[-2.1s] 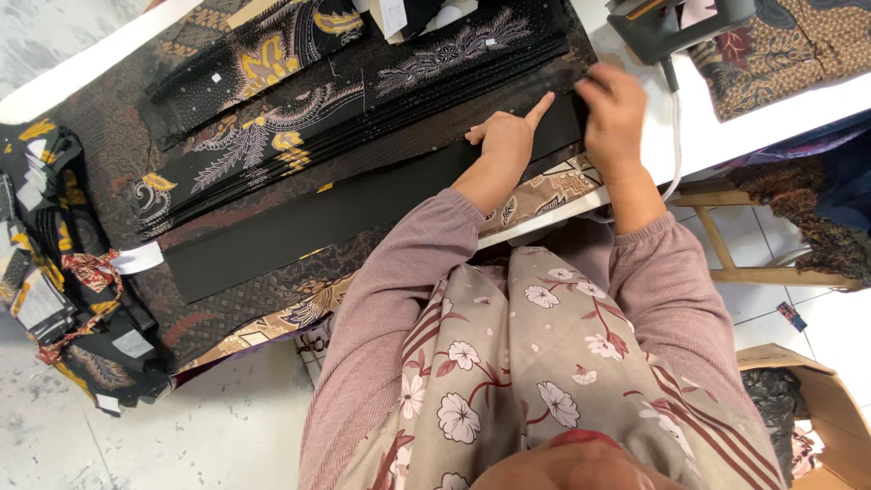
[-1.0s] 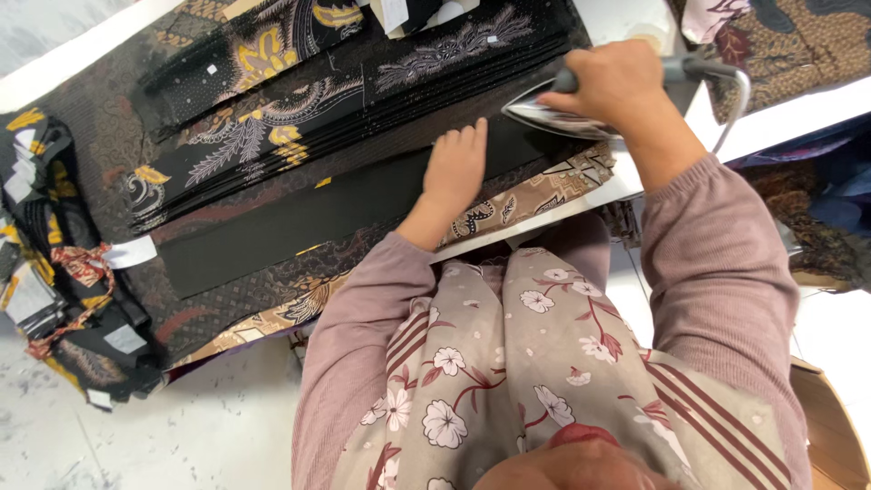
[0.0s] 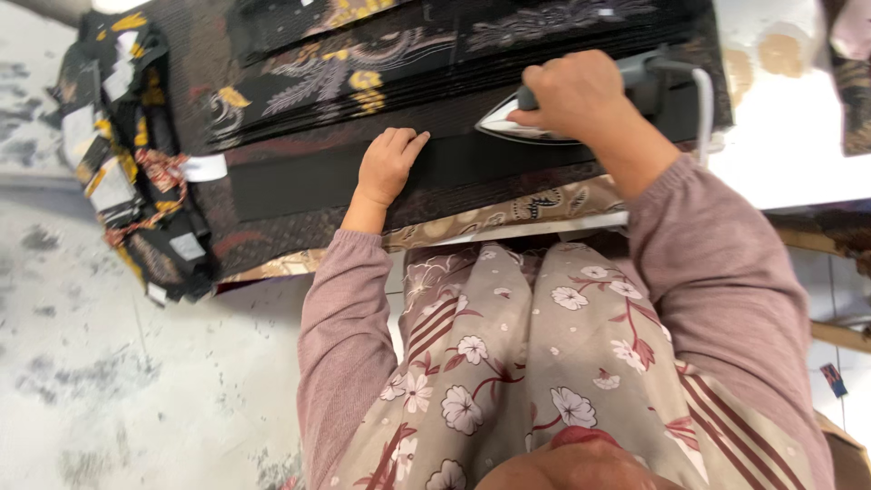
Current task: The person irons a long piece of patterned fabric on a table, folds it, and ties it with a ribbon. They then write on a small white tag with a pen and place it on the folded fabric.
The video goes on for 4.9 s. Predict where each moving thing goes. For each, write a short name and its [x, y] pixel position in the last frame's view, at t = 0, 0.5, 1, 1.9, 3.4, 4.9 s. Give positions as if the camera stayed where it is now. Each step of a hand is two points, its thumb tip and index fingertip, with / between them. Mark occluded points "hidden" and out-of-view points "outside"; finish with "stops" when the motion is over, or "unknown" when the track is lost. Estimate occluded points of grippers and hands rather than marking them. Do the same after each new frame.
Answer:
grey electric iron: [572, 106] [566, 105] [470, 133] [380, 153] [249, 184] [291, 170]
left hand: [419, 149]/[429, 132] [407, 163]/[417, 142] [364, 175]/[369, 157] [297, 190]/[298, 174] [215, 210]/[211, 200] [214, 218]/[181, 197]
right hand: [512, 121]/[546, 91] [515, 120]/[558, 96] [436, 147]/[464, 116] [370, 167]/[379, 129] [265, 199]/[267, 165] [321, 175]/[328, 143]

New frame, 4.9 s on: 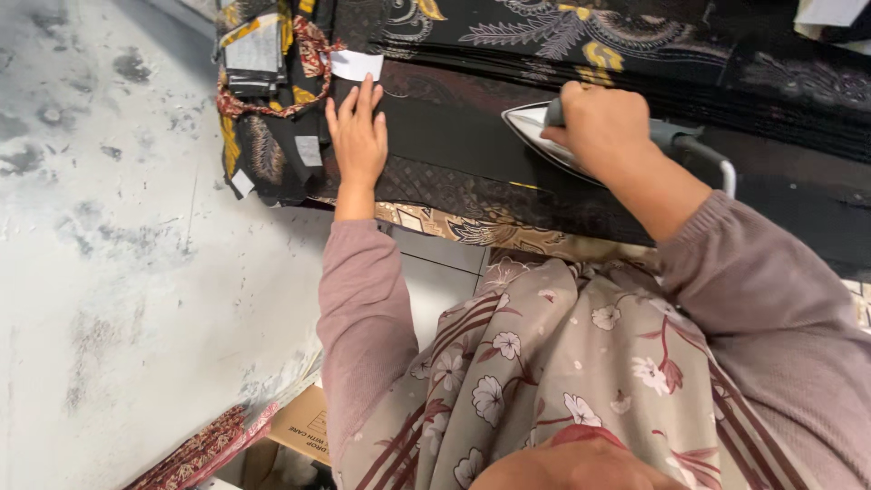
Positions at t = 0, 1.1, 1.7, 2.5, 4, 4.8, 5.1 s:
grey electric iron: [595, 139] outside outside stops
single long black fabric strip: [606, 184] [606, 184] [606, 184] [614, 158] [683, 8] outside hidden
stack of long black strips with grey leaf pattern: [687, 71] [687, 71] [687, 71] [687, 71] [687, 71] [687, 71] [715, 18]
left hand: [380, 114]/[367, 76] [611, 163]/[623, 126] [606, 165]/[618, 128] [480, 95]/[478, 89] outside [483, 16]/outside outside
right hand: [543, 136]/[578, 109] outside [811, 243]/outside outside outside outside outside

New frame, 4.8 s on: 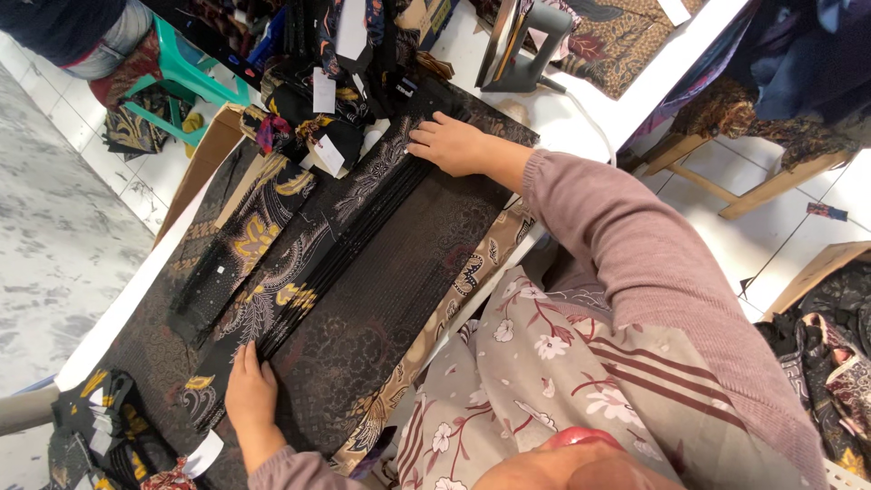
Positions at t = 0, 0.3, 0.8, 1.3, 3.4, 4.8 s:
stack of long black strips with grey leaf pattern: [333, 245] [333, 250] [340, 274] [364, 267] [506, 246] [428, 281]
left hand: [267, 359]/[251, 338] [250, 359]/[245, 344] [249, 394]/[240, 380] [241, 390]/[234, 381] [536, 248]/[485, 190] [382, 297]/[371, 273]
right hand: [434, 159]/[409, 148] [425, 158]/[415, 151] [446, 154]/[437, 152] [488, 143]/[471, 136] [517, 143]/[497, 122] [479, 230]/[466, 206]

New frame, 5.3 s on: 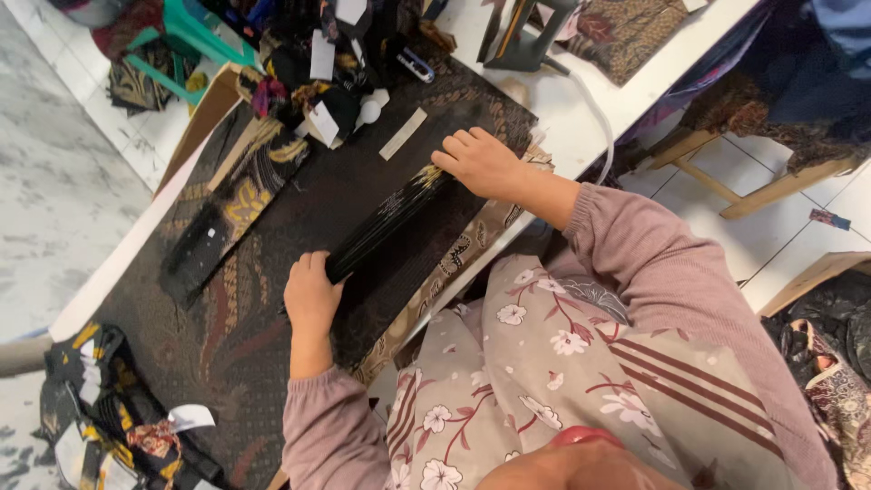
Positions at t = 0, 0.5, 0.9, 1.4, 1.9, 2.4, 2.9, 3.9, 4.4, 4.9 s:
stack of long black strips with grey leaf pattern: [385, 229] [387, 217] [406, 215] [406, 215] [406, 215] [406, 215] [406, 215] [406, 215] [406, 215] hidden
stack of short black strips with yellow flower pattern: [238, 211] [238, 211] [241, 194] [240, 193] [346, 212] [362, 225] [310, 196] [361, 256] [382, 225] [407, 247]
left hand: [348, 273]/[327, 253] [292, 220]/[267, 194] [273, 181]/[260, 154] [274, 168]/[260, 126] [367, 209]/[359, 171] [324, 250]/[307, 226] [329, 202]/[282, 176] [282, 326]/[233, 330] [312, 301]/[278, 303] [439, 273]/[467, 266]
right hand: [454, 171]/[434, 154] [439, 142]/[439, 119] [461, 139]/[461, 121] [474, 147]/[473, 130] [412, 180]/[404, 148] [412, 175]/[390, 169] [400, 235]/[362, 127] [451, 222]/[434, 198] [434, 191]/[415, 154] [464, 225]/[464, 201]

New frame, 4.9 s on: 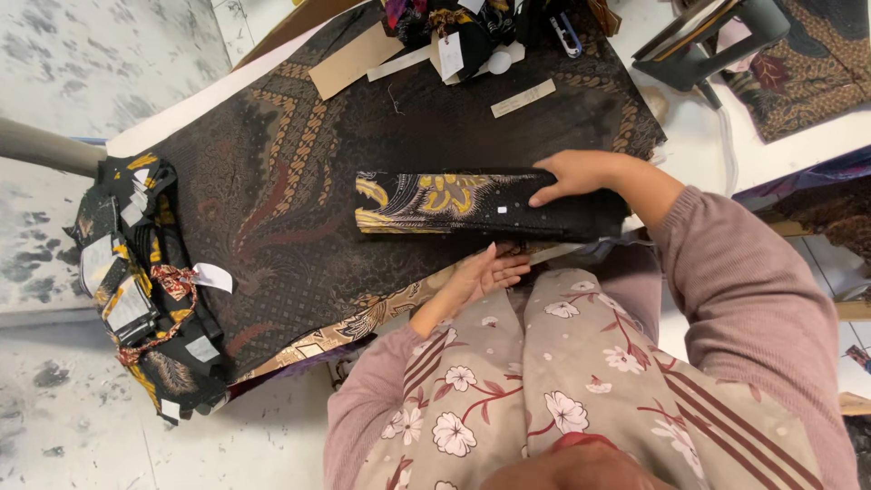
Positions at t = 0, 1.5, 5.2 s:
stack of short black strips with yellow flower pattern: [483, 204] [423, 98] [437, 73]
left hand: [490, 244]/[516, 248] [541, 103]/[544, 68] [700, 157]/[761, 121]
right hand: [536, 205]/[539, 183] [510, 173]/[512, 143] outside

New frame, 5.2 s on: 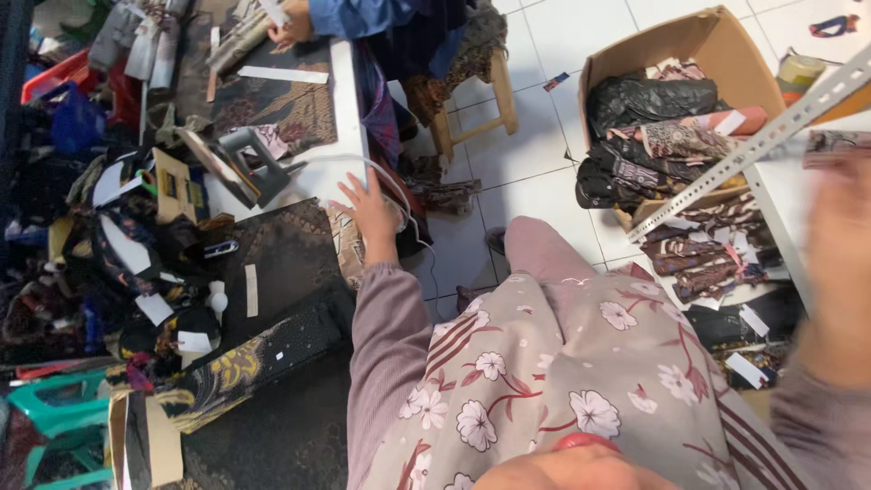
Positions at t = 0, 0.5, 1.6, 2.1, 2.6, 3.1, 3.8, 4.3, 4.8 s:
stack of short black strips with yellow flower pattern: [259, 362] [259, 362] [292, 402] [235, 448] [267, 485] stops
red patterned fabric ribbon: [833, 152] [401, 335] [364, 336] [368, 297] [342, 476] [303, 482] [295, 466] [294, 446] [269, 455]
left hand: [390, 201]/[374, 166] [390, 364]/[389, 351] [416, 403]/[403, 373] [363, 444]/[361, 431] outside outside outside [362, 446]/[373, 454] [306, 451]/[271, 452]
right hand: [710, 182]/[719, 182] [412, 315]/[412, 309] [345, 378]/[336, 349] [280, 416]/[284, 411] [376, 343]/[373, 330] [301, 303]/[288, 288] [307, 452]/[304, 443] [311, 414]/[287, 432] [276, 445]/[279, 445]

